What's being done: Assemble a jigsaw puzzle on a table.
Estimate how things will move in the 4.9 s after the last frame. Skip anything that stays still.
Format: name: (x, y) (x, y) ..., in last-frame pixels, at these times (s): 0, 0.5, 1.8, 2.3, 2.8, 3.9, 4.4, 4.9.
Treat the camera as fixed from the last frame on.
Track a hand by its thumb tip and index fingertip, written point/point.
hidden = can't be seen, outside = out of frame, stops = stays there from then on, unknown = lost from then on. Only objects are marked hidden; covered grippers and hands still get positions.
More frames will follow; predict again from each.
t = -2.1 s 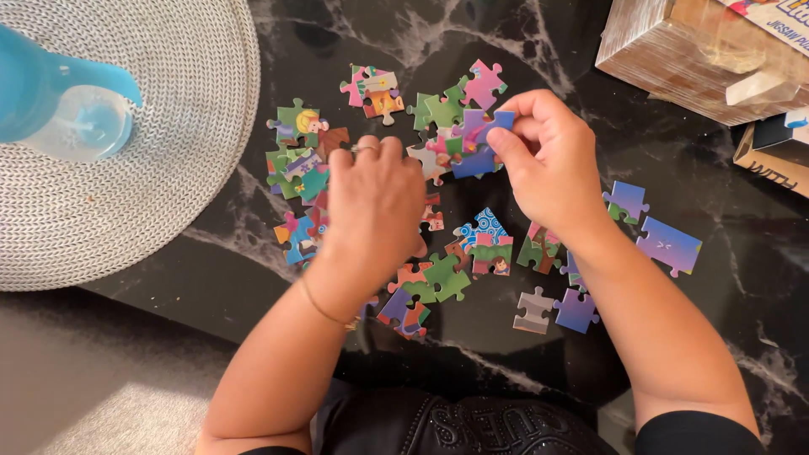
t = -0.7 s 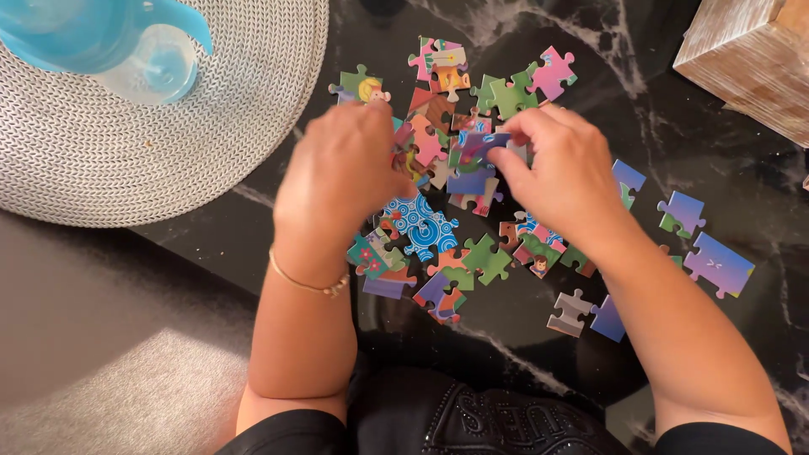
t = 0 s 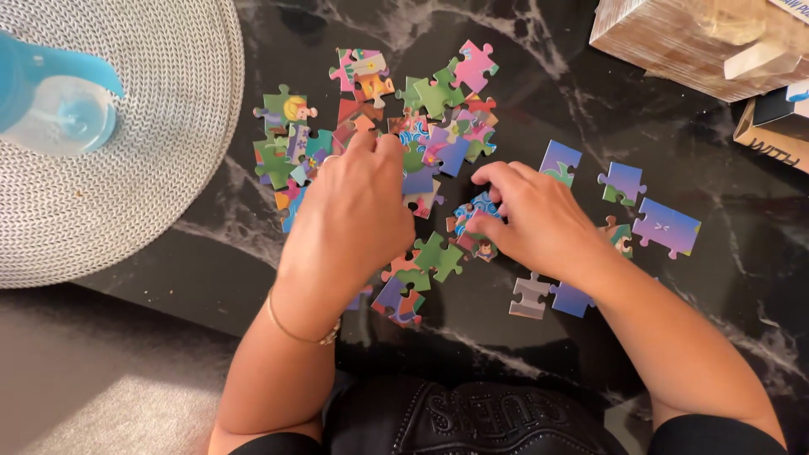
teal and brown edge puzzle piece: hidden hidden (510, 200) (546, 242) (508, 249) (508, 292) (508, 296) (509, 287)
puzzle piece with blue and white swirls: (477, 212) (452, 222) hidden hidden hidden hidden hidden hidden
left hand: (379, 199)/(377, 176) (367, 140)/(386, 123) (515, 211)/(508, 195) (571, 256)/(586, 229) (549, 264)/(539, 248) (523, 276)/(504, 254) (527, 279)/(507, 259) (512, 266)/(496, 250)
right hand: (470, 226)/(480, 183) (444, 254)/(453, 185) (574, 318)/(578, 263) (564, 371)/(550, 320) (548, 357)/(537, 304) (539, 332)/(533, 279) (544, 333)/(539, 286) (523, 318)/(519, 272)

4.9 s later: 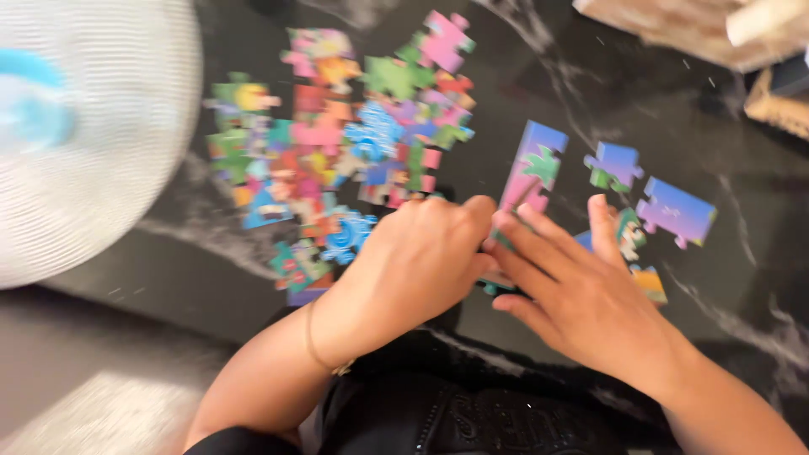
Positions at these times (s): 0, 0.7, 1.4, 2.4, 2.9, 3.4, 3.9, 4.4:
bright blue edge puzzle piece with pink tab: (267, 206) (267, 206) hidden hidden (330, 194) (577, 241) (721, 281) (705, 266)
left hand: (483, 251)/(462, 233) (194, 89)/(202, 92) (293, 151)/(274, 101) (258, 127)/(236, 139) (332, 162)/(326, 144) (586, 274)/(606, 219) (723, 300)/(748, 271) (664, 335)/(675, 292)
right hand: (501, 309)/(496, 256) (360, 163)/(356, 112) (345, 155)/(331, 117) (268, 255)/(238, 220) (318, 268)/(311, 245) (619, 295)/(627, 282) (740, 294)/(744, 265) (745, 276)/(735, 259)

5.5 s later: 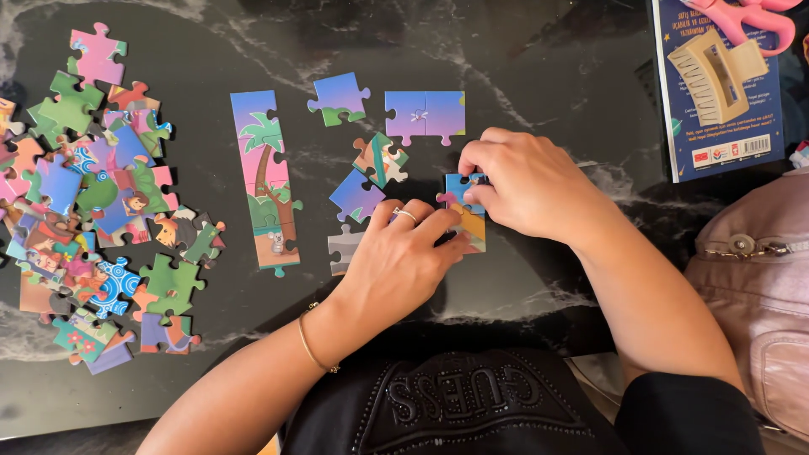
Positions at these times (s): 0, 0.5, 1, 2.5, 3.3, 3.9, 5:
bright blue edge puzzle piece with pink tab: (463, 193) (462, 195) (478, 202) stops
yellow and orange edge puzzle piece: (469, 233) (469, 234) (483, 242) stops
blue sky puzzle piece with green bush: (339, 99) (339, 99) (339, 99) (360, 111) (349, 111) hidden (375, 120)
blue-purple sky puzzle piece with green tab: (57, 185) (57, 185) (57, 185) (57, 185) (57, 185) hidden (75, 184)
left hand: (452, 255)/(461, 242) (453, 261)/(449, 238) (394, 243)/(403, 193) (398, 189)/(368, 121) (397, 182)/(365, 118) (209, 216)/(163, 159) (38, 214)/outside
right hand: (475, 200)/(473, 178) (463, 194)/(466, 158) (451, 178)/(435, 146) (404, 142)/(392, 113) (395, 131)/(381, 110) (261, 198)/(204, 157) (110, 211)/(73, 173)

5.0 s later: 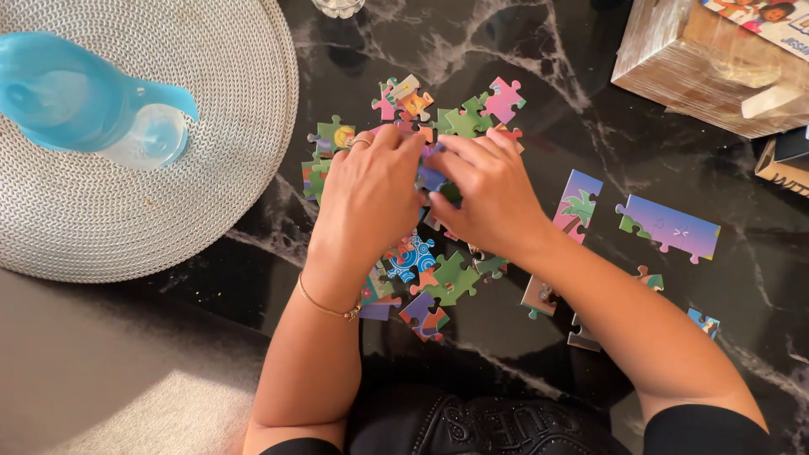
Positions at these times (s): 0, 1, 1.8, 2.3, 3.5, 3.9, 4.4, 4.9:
blue-purple sky puzzle piece with green tab: (432, 171) (471, 198) (642, 212) (645, 215) (652, 217) (647, 218) hidden hidden
left hand: (400, 180)/(416, 139) (442, 201)/(441, 193) (606, 210)/(609, 199) (643, 208)/(633, 194) (621, 244)/(638, 204) (620, 237)/(623, 210) (622, 250)/(620, 225) (620, 246)/(622, 218)
right hand: (433, 199)/(437, 163) (491, 183)/(469, 167) (654, 207)/(636, 195) (651, 205)/(641, 195) (648, 229)/(649, 198) (645, 232)/(646, 203) (647, 230)/(649, 207) (647, 227)/(651, 210)

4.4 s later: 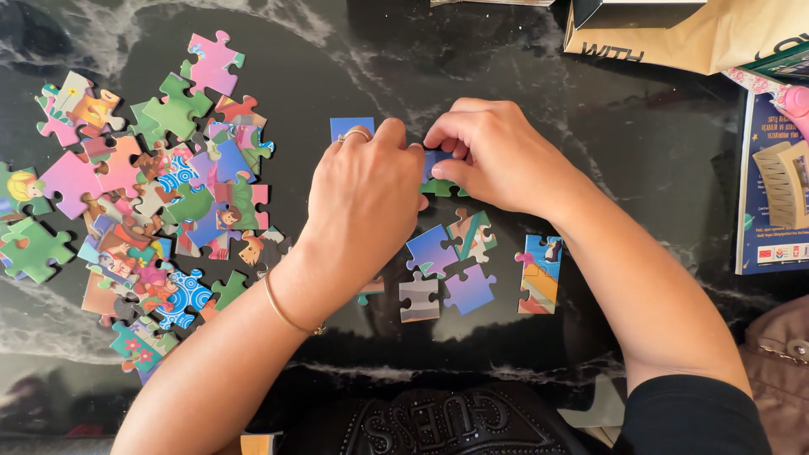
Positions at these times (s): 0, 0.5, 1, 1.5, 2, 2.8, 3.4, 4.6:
left hand: (417, 204)/(402, 176) (413, 200)/(402, 167) (413, 202)/(405, 165) (410, 198)/(404, 163) (406, 194)/(403, 166) (412, 203)/(398, 166) (418, 176)/(407, 157) (376, 268)/(357, 166)
right hand: (441, 171)/(434, 145) (442, 167)/(440, 146) (440, 169)/(441, 151) (436, 165)/(439, 149) (435, 167)/(438, 153) (441, 193)/(435, 155) (442, 192)/(434, 156) (430, 202)/(419, 159)

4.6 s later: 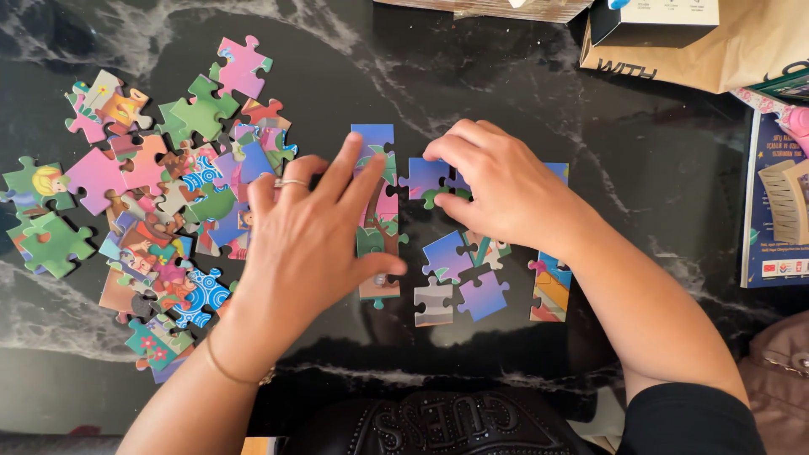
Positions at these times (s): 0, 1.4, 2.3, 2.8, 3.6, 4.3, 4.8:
teal and brown edge puzzle piece: (379, 281) (354, 302) (343, 289) stops
joined pair of sky puzzle pieces with white dragonfly: (544, 177) (530, 165) stops
joined puzzle strip with palm tree: (377, 196) (362, 215) (351, 196) stops
blue-purple sky puzzle piece with green tab: (427, 179) (400, 173) (427, 210) stops
blue-purple sky puzzle piece with palm leaf tip: (446, 257) (446, 257) (446, 257) (461, 265) (387, 167) (389, 151) (380, 149)
left hand: (388, 268)/(372, 166) (357, 271)/(355, 182) (353, 262)/(345, 189) (355, 264)/(359, 179) (350, 259)/(338, 165) (351, 244)/(337, 154) (376, 245)/(335, 145)
right hand: (443, 204)/(434, 160) (408, 201)/(391, 175) (442, 244)/(433, 232) (474, 305)/(457, 265) (387, 157)/(391, 145) (383, 142)/(374, 126) (377, 160)/(364, 149)

